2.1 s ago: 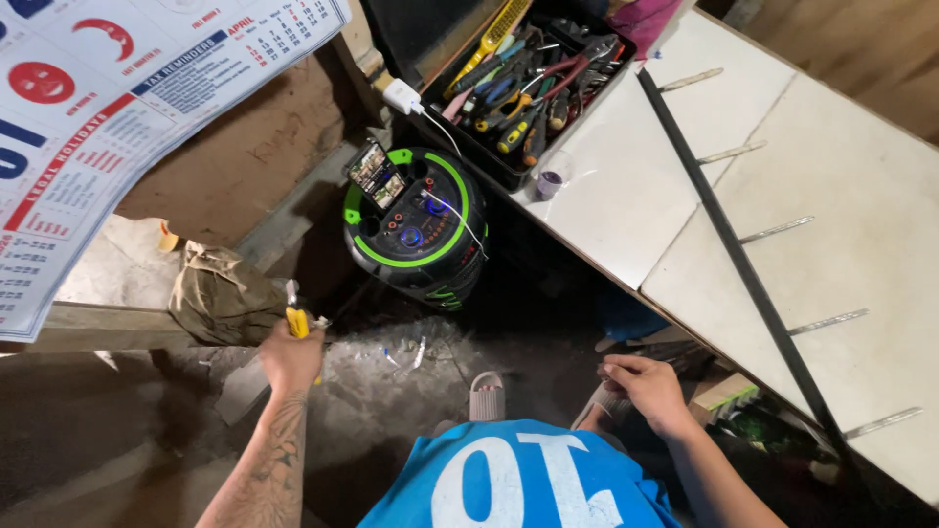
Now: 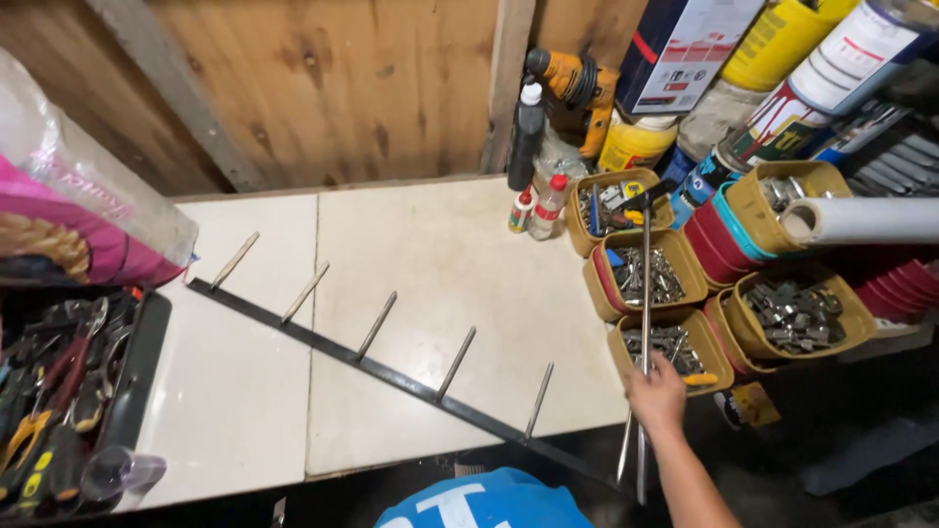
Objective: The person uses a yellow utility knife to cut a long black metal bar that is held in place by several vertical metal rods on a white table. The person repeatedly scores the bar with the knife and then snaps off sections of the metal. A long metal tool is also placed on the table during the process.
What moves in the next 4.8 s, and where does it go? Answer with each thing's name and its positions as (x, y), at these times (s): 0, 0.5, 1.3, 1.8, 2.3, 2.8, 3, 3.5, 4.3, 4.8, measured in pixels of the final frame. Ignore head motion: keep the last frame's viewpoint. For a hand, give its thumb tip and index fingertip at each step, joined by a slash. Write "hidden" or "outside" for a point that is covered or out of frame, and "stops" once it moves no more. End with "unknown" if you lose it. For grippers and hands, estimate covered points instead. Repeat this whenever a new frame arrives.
yellow utility knife: hidden hidden (271, 502) (271, 422) (225, 445) (223, 436) (219, 440) (215, 446) stops
black metal bar with rod pegs: (399, 381) (399, 381) (399, 381) (399, 381) (379, 381) (366, 385) stops
long chrome wrench handle: (646, 330) (672, 311) (685, 293) stops
right hand: (632, 371)/(647, 355) (672, 342)/(677, 331) (663, 332)/(669, 312) (404, 326)/(399, 331) (374, 311)/(364, 326) (362, 321)/(366, 322) (358, 324)/(363, 321) (357, 336)/(369, 326) (352, 334)/(367, 327) (357, 341)/(370, 330)

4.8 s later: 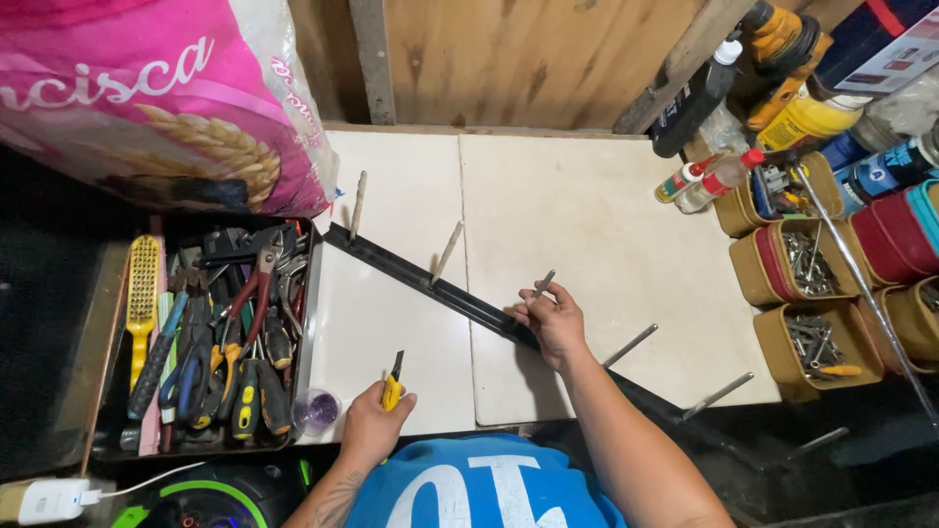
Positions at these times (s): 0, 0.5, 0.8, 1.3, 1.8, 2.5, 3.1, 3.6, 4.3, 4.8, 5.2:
yellow utility knife: (392, 390) (405, 390) (426, 381) (460, 394) (468, 373) (462, 364) (477, 355) (478, 357) (464, 360) (444, 345) (442, 379)
black metal bar with rod pegs: (546, 349) (555, 356) (563, 356) (574, 361) (635, 403) (635, 406) (644, 405) (647, 406) (630, 412) (605, 391) (606, 395)
left hand: (412, 394)/(405, 397) (424, 395)/(417, 397) (446, 384)/(435, 396) (481, 395)/(472, 405) (488, 382)/(470, 375) (480, 377)/(463, 362) (479, 372)/(480, 344) (479, 375)/(482, 349) (466, 375)/(467, 352) (448, 361)/(440, 335) (460, 388)/(435, 366)
right hand: (527, 300)/(537, 289) (529, 293)/(526, 296) (520, 314)/(525, 298) (536, 316)/(532, 319) (612, 341)/(622, 347) (608, 353)/(606, 357) (702, 475)/(681, 472) (707, 441)/(693, 448) (688, 433)/(683, 443) (661, 407)/(643, 415) (648, 449)/(647, 443)

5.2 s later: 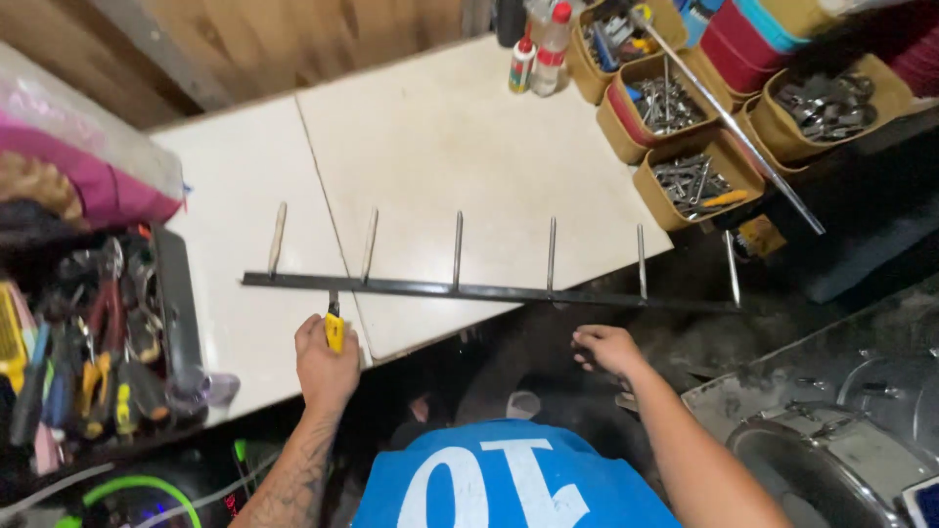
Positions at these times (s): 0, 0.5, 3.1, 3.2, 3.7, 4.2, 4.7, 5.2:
yellow utility knife: (335, 330) (393, 450) hidden outside outside outside outside outside
long pronged metal tool with pipe handle: hidden hidden (505, 403) (502, 423) (490, 524) outside stops
left hand: (351, 332)/(328, 321) (412, 450)/(397, 452) unknown
right hand: (571, 337)/(575, 332) (684, 449)/(682, 454) (500, 406)/(501, 392) (493, 433)/(498, 415) outside/(485, 520) outside/(462, 526) outside/(458, 526) outside

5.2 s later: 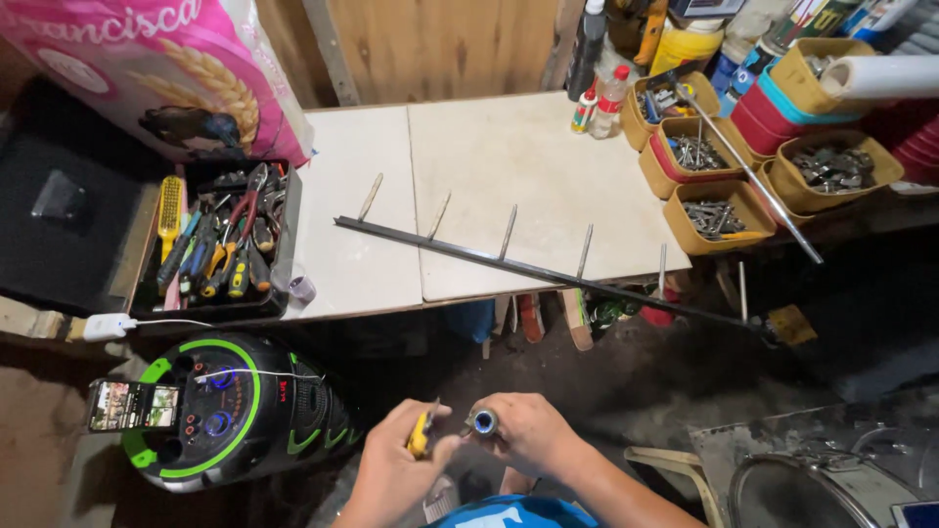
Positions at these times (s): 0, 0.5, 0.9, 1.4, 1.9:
yellow utility knife: (421, 431) (418, 458) (414, 460) (380, 482) (355, 473)
long pronged metal tool with pipe handle: (480, 424) (457, 442) (457, 446) (428, 471) (423, 449)
left hand: (452, 439)/(451, 416) (448, 456)/(438, 464) (447, 466)/(441, 458) (405, 494)/(404, 464) (393, 468)/(379, 437)
right hand: (471, 439)/(474, 419) (466, 455)/(452, 431) (460, 461)/(453, 435) (425, 482)/(416, 440) (428, 427)/(434, 414)

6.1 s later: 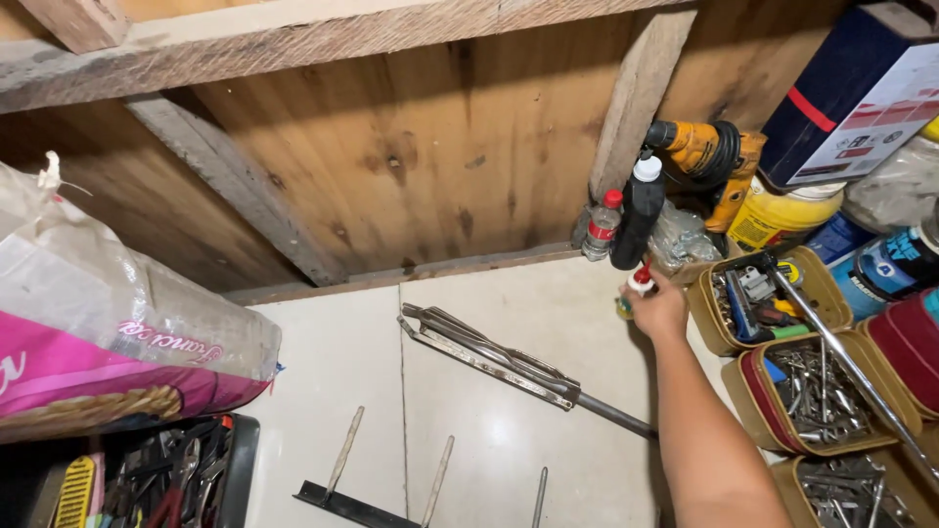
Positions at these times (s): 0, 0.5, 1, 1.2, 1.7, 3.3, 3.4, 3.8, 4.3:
yellow utility knife: hidden hidden outside outside outside (372, 526) (374, 520) (413, 437) (387, 430)
black metal bar with rod pegs: (384, 518) (384, 518) (384, 518) outside outside outside outside outside outside
small white bottle with red nozzle: (635, 289) (627, 257) (623, 266) stops
right hand: (619, 290)/(644, 272) (620, 252)/(649, 234) (618, 485)/(627, 456) outside outside unknown

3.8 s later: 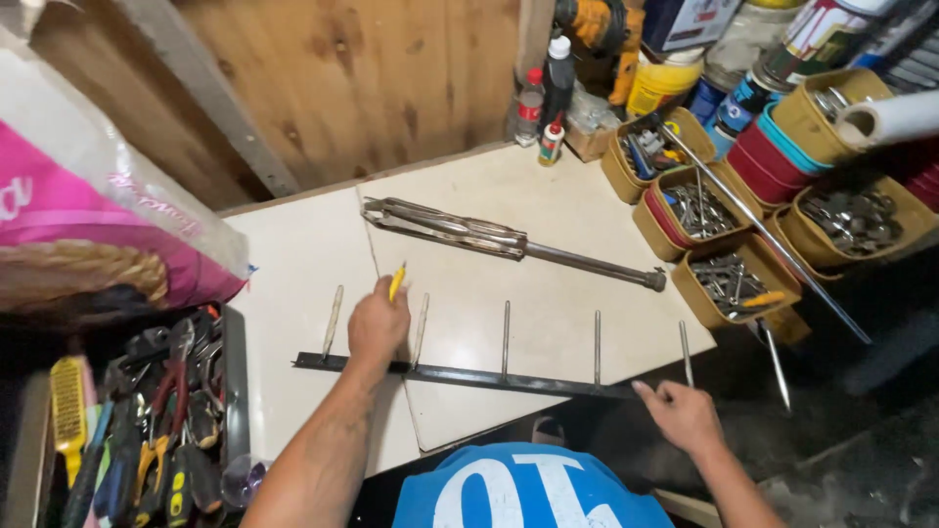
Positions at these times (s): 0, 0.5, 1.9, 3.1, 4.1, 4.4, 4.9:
yellow utility knife: (396, 286) (370, 299) (415, 312) (418, 307) (418, 306) (415, 312) (414, 315)
left hand: (400, 289)/(391, 278) (355, 316)/(356, 294) (410, 331)/(409, 310) (415, 334)/(413, 310) (418, 337)/(413, 312) stops
right hand: (639, 386)/(674, 414) (601, 383)/(633, 406) (422, 380)/(414, 344) (421, 383)/(421, 379) (429, 384)/(424, 341) stops

